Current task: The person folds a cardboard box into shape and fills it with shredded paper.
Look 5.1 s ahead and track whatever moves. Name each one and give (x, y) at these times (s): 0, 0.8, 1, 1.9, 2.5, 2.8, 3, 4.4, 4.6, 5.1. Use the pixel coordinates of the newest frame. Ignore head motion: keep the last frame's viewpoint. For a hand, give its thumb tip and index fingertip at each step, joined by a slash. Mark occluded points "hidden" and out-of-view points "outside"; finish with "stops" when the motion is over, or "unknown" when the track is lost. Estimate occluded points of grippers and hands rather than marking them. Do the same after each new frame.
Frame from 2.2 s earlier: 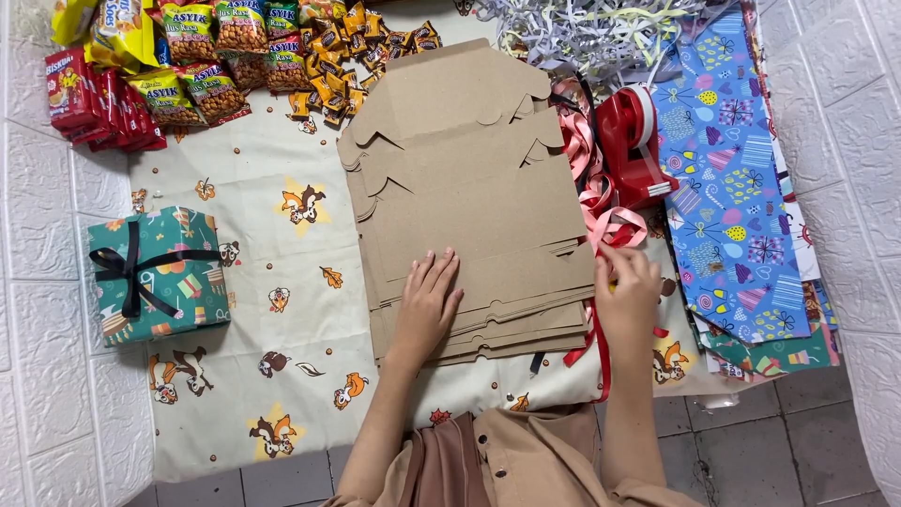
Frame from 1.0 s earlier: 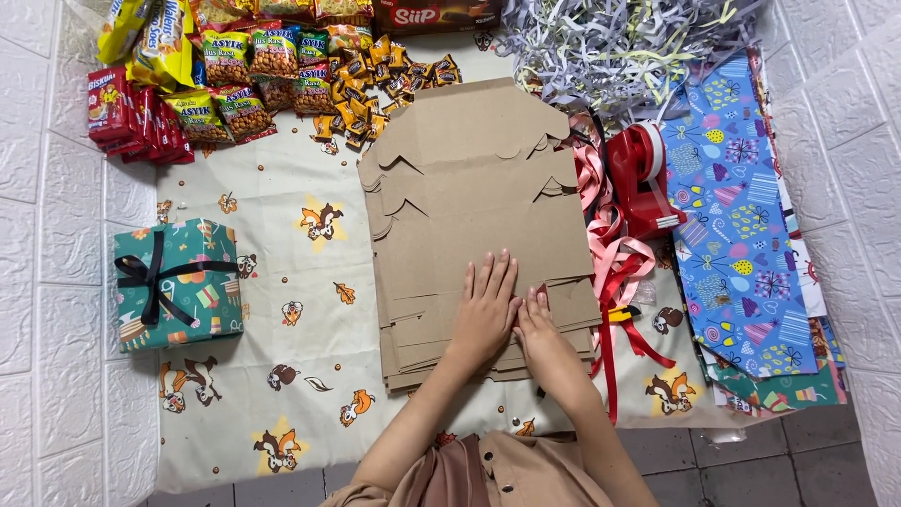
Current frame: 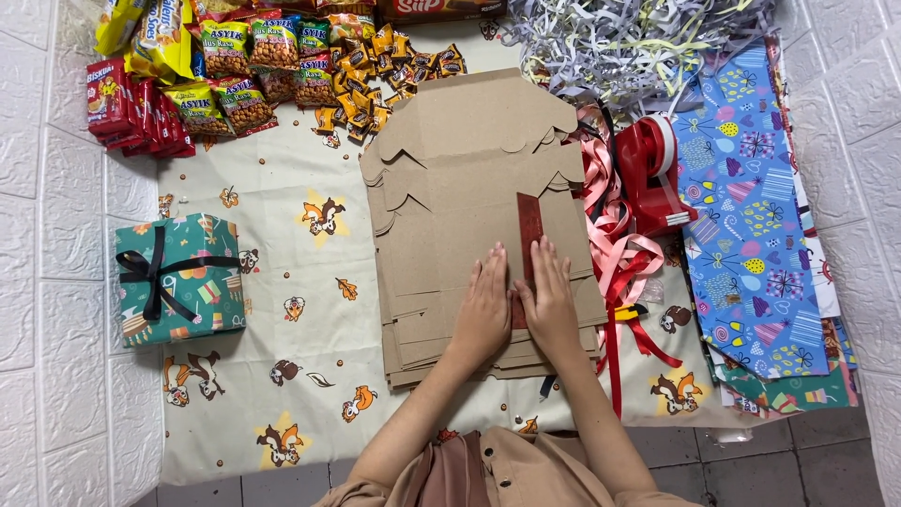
left hand: (506, 293)/(507, 253) (512, 277)/(516, 240) (512, 276)/(516, 239) (509, 280)/(514, 238) (507, 278)/(516, 239) (507, 277)/(516, 238) (506, 277)/(515, 239) (506, 281)/(513, 232) (506, 278)/(515, 228) (509, 274)/(517, 234)
right hand: (514, 281)/(530, 244) (528, 279)/(524, 242) (526, 261)/(526, 227) (518, 232)/(524, 198) (519, 248)/(525, 216) (520, 247)/(524, 215) (519, 248)/(525, 215) (563, 171)/(572, 133) (502, 187)/(516, 155) (493, 180)/(515, 150)

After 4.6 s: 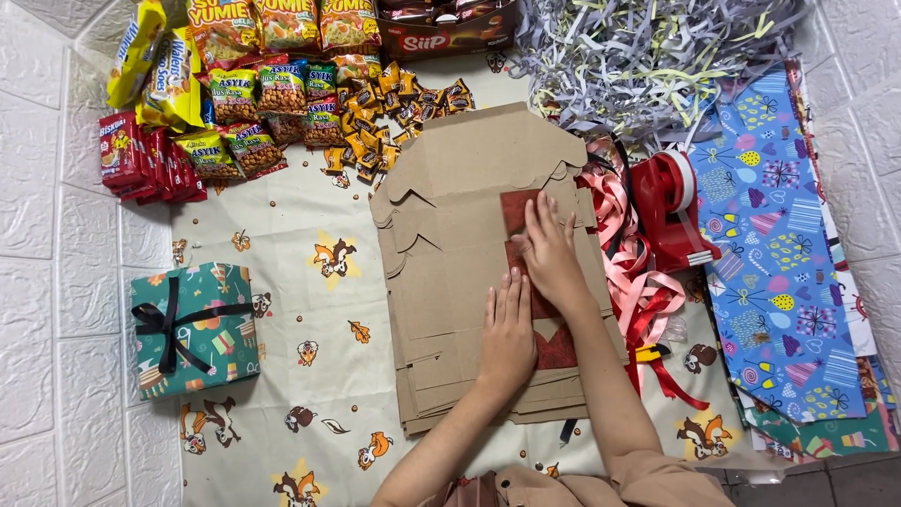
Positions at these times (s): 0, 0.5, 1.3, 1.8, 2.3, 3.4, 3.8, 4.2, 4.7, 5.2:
left hand: (519, 330)/(526, 279) (521, 325)/(529, 283) (515, 324)/(513, 304) (433, 267)/(408, 244) (494, 254)/(448, 218) (470, 270)/(457, 241) (421, 296)/(411, 270) (444, 325)/(414, 297) (451, 340)/(444, 299) (498, 310)/(496, 289)
right hand: (512, 238)/(526, 203) (502, 226)/(524, 193) (512, 261)/(526, 229) (515, 263)/(528, 232) (513, 258)/(525, 227) (514, 254)/(482, 230) (512, 255)/(482, 230) stops

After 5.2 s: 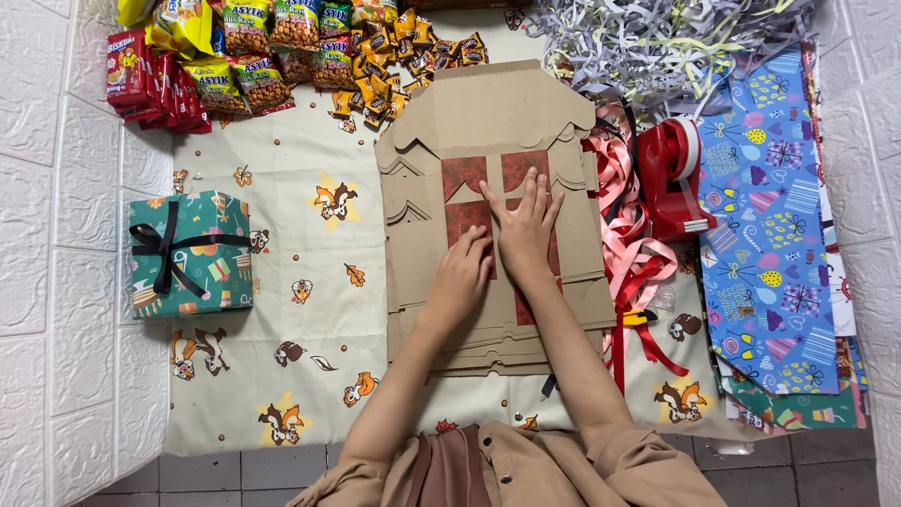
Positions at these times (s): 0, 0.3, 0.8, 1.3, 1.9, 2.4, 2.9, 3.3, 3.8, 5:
left hand: (491, 259)/(491, 239) (498, 242)/(481, 205) (503, 281)/(478, 237) (493, 338)/(476, 286) (440, 318)/(435, 292) (441, 329)/(437, 301) (491, 313)/(469, 268) (477, 298)/(492, 269) (492, 274)/(476, 234) (488, 266)/(469, 229)
right hand: (505, 210)/(483, 182) (499, 208)/(486, 173) (503, 207)/(496, 172) (464, 224)/(500, 177) (464, 213)/(500, 172) (466, 224)/(499, 180) (464, 225)/(497, 180) (466, 224)/(498, 179) (470, 220)/(499, 178) (484, 206)/(508, 172)

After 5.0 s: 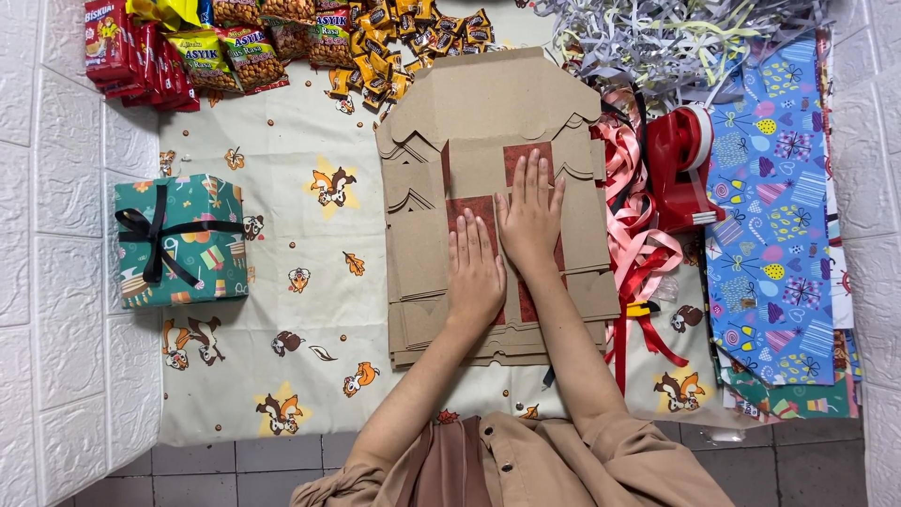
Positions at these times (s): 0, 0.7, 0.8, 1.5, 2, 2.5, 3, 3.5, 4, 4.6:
flat cardboard box blank with red printed side: (501, 199) (499, 201) (499, 199) (497, 192) (500, 190) (499, 185) (497, 192) (482, 204) stops
left hand: (499, 257)/(481, 219) (495, 211)/(478, 176) (495, 210)/(478, 174) (482, 199)/(440, 161) (496, 213)/(470, 175) (491, 212)/(466, 175) (489, 206)/(459, 167) (495, 197)/(494, 161) (505, 191)/(512, 159) (508, 193)/(514, 160)
right hand: (495, 195)/(521, 159) (500, 211)/(514, 175) (500, 209)/(514, 173) (452, 200)/(447, 174) (433, 201)/(438, 167) (454, 175)/(447, 149) (484, 169)/(505, 138) (509, 180)/(496, 154) (551, 133)/(577, 95) (562, 132)/(583, 97)

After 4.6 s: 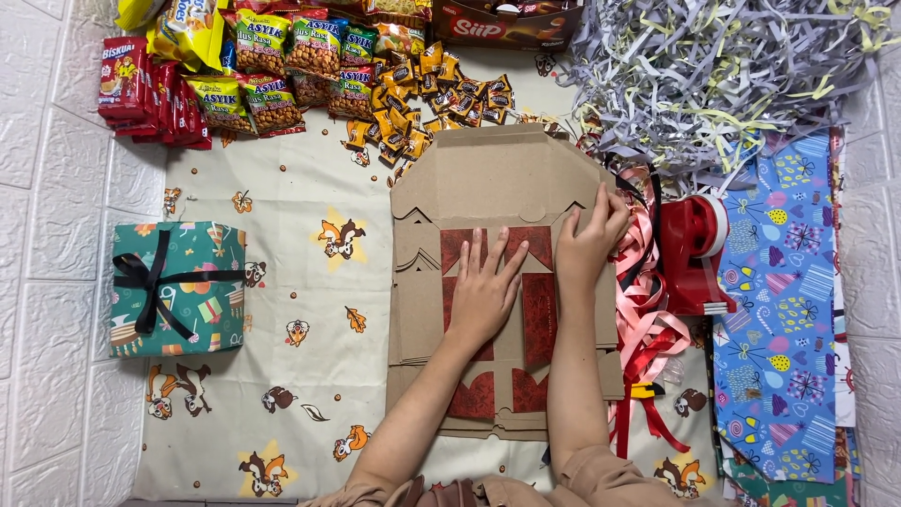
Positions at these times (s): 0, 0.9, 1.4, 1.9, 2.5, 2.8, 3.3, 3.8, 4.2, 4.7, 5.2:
left hand: (519, 275)/(528, 243) (520, 281)/(530, 249) (530, 284)/(527, 249) (522, 287)/(524, 244) (522, 285)/(532, 254) (524, 277)/(538, 247) (526, 279)/(539, 250) (520, 284)/(527, 258) (522, 280)/(529, 253) (502, 280)/(511, 245) (502, 280)/(509, 255)
right hand: (576, 214)/(601, 185) (581, 218)/(600, 197) (588, 231)/(600, 198) (581, 222)/(603, 195) (596, 219)/(603, 206) (592, 221)/(611, 202) (584, 211)/(584, 187) (510, 223)/(526, 198) (517, 187)/(532, 165) (515, 196)/(529, 167) (516, 213)/(531, 185)

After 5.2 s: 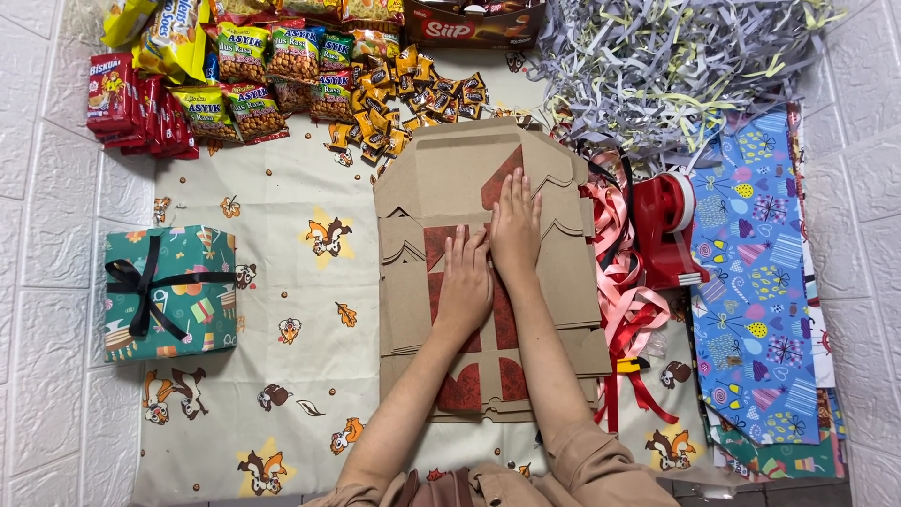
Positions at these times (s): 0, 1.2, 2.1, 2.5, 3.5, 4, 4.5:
left hand: (484, 269)/(489, 244) (455, 242)/(419, 213) (474, 184)/(442, 156) (471, 170)/(438, 139) (482, 202)/(451, 171) stops

